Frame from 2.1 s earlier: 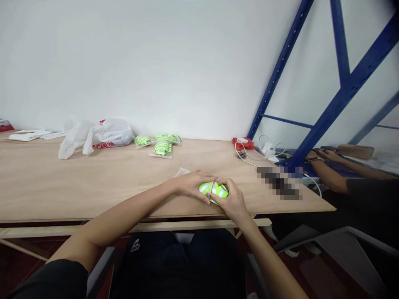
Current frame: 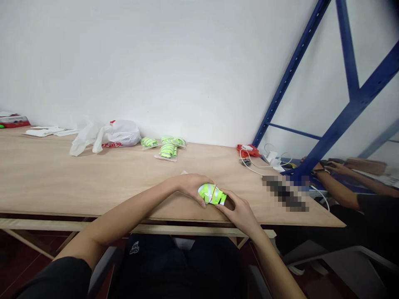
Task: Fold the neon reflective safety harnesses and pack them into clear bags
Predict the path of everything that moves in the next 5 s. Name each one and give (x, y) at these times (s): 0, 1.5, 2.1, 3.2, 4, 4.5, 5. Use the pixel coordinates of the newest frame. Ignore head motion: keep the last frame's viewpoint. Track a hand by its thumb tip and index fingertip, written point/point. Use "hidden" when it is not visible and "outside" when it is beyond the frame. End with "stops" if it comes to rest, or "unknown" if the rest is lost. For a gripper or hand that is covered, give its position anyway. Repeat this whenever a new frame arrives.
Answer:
neon reflective safety harness: (212, 195) (192, 176) (199, 189) (203, 191) (207, 183) (207, 183) (211, 185)
clear zip bag: (201, 190) (207, 192) (204, 192) (206, 196) (207, 184) (206, 180) (210, 183)
left hand: (205, 209)/(215, 187) (212, 220)/(225, 191) (214, 183)/(217, 181) (210, 178)/(214, 170) (203, 188)/(209, 190) (201, 155)/(198, 162) (201, 155)/(197, 159)
right hand: (218, 203)/(217, 190) (212, 205)/(201, 198) (220, 209)/(209, 211) (219, 209)/(211, 200) (218, 188)/(214, 186) (226, 165)/(222, 169) (229, 167)/(226, 174)

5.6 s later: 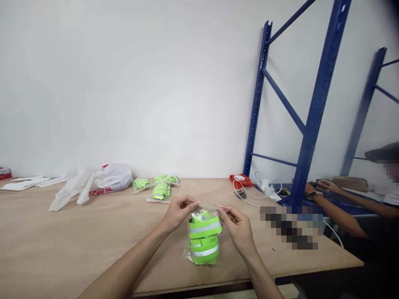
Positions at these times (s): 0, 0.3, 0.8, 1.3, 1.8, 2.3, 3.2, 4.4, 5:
neon reflective safety harness: (204, 238) (206, 240) (200, 242) (207, 237) (199, 232) (190, 199) (190, 199) (190, 199) (187, 193)
clear zip bag: (204, 234) (204, 236) (201, 238) (207, 232) (198, 236) (192, 198) (192, 198) (192, 198) (189, 193)
left hand: (198, 203)/(197, 206) (200, 204)/(198, 208) (204, 210)/(201, 210) (206, 234)/(207, 205) (181, 210)/(189, 208) (187, 211)/(192, 210) (181, 214)/(184, 212) (178, 208)/(182, 201) (168, 204)/(174, 197)
right hand: (218, 209)/(216, 211) (218, 210)/(219, 217) (214, 214)/(213, 216) (219, 209)/(218, 212) (199, 233)/(206, 244) (200, 239)/(199, 226) (208, 202)/(207, 202) (204, 205)/(203, 204) (202, 198)/(197, 193)

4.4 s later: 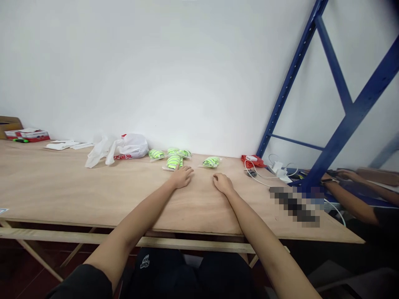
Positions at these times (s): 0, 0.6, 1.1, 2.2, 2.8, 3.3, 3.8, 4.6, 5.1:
neon reflective safety harness: (211, 162) (208, 159) (195, 166) (201, 168) (206, 166) (204, 167) (203, 171) stops
clear zip bag: (210, 163) (207, 161) (196, 167) (200, 170) (204, 167) (202, 169) (202, 171) stops
left hand: (190, 177)/(194, 172) (182, 173)/(187, 168) (197, 174)/(198, 168) (200, 175)/(196, 177) (198, 175)/(195, 177) (196, 174)/(195, 177) (192, 175)/(190, 177) (188, 177)/(190, 164) (186, 174)/(190, 163)
right hand: (214, 177)/(212, 177) (213, 171)/(208, 167) (207, 170)/(199, 169) (196, 178)/(198, 180) (195, 180)/(195, 181) (197, 177)/(198, 183) (208, 172)/(209, 176) (203, 178)/(201, 170) (202, 180)/(200, 165)

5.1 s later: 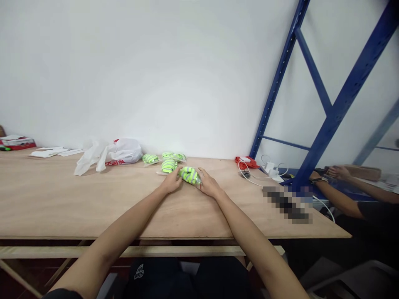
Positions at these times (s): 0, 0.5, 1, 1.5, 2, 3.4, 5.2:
neon reflective safety harness: (190, 175) (191, 175) (190, 177) (190, 179) (193, 176) (196, 177) (199, 174)
left hand: (181, 178)/(184, 167) (181, 171)/(180, 161) (183, 169)/(181, 171) (185, 171)/(182, 171) (182, 169)/(182, 169) (183, 175)/(184, 167) (183, 177)/(184, 171)
right hand: (197, 184)/(194, 168) (197, 176)/(196, 175) (197, 175)/(196, 178) (196, 181)/(192, 177) (198, 178)/(195, 174) (202, 179)/(201, 177) (207, 174)/(206, 174)

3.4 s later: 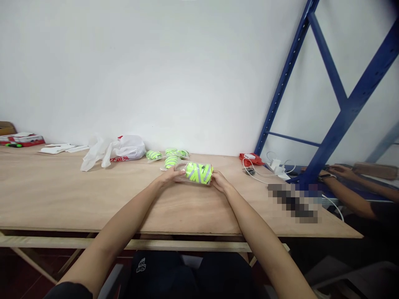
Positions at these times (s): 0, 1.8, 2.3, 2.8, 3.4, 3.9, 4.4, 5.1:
neon reflective safety harness: (199, 174) (203, 170) (209, 168) (216, 168) (215, 169) (210, 173) (203, 180) (197, 178)
clear zip bag: (194, 174) (194, 171) (189, 169) (182, 155) (193, 169) (195, 164) stops
left hand: (186, 171)/(187, 164) (187, 173)/(188, 167) (180, 169)/(180, 164) (178, 163)/(175, 153) (192, 181)/(191, 182) (189, 180)/(191, 173) (191, 170)/(195, 172) (190, 164)/(193, 168)
right hand: (206, 176)/(205, 174) (210, 170)/(210, 170) (219, 166)/(215, 165) (222, 164)/(217, 164) (223, 164)/(220, 165) (217, 167)/(213, 167) (211, 174)/(207, 172) (209, 171)/(211, 174)

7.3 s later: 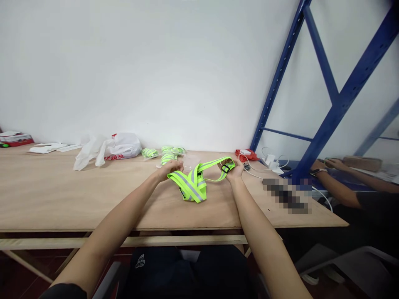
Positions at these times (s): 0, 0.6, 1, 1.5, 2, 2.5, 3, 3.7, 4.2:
neon reflective safety harness: (196, 181) (204, 183) (210, 161) (199, 190) (196, 193) (207, 184) (197, 186) (197, 189) (195, 184)
left hand: (184, 162)/(180, 173) (197, 183)/(191, 181) (188, 165)/(178, 154) (162, 182)/(161, 185) (191, 187)/(185, 187) (191, 172)/(193, 172) (191, 165)/(193, 166) (193, 168)/(194, 170) (184, 166)/(182, 167)
right hand: (231, 159)/(232, 160) (243, 151)/(247, 161) (273, 145)/(277, 155) (240, 173)/(246, 179) (195, 186)/(200, 188) (226, 179)/(229, 173) (198, 176)/(193, 166) (201, 180)/(196, 173) (216, 171)/(220, 165)

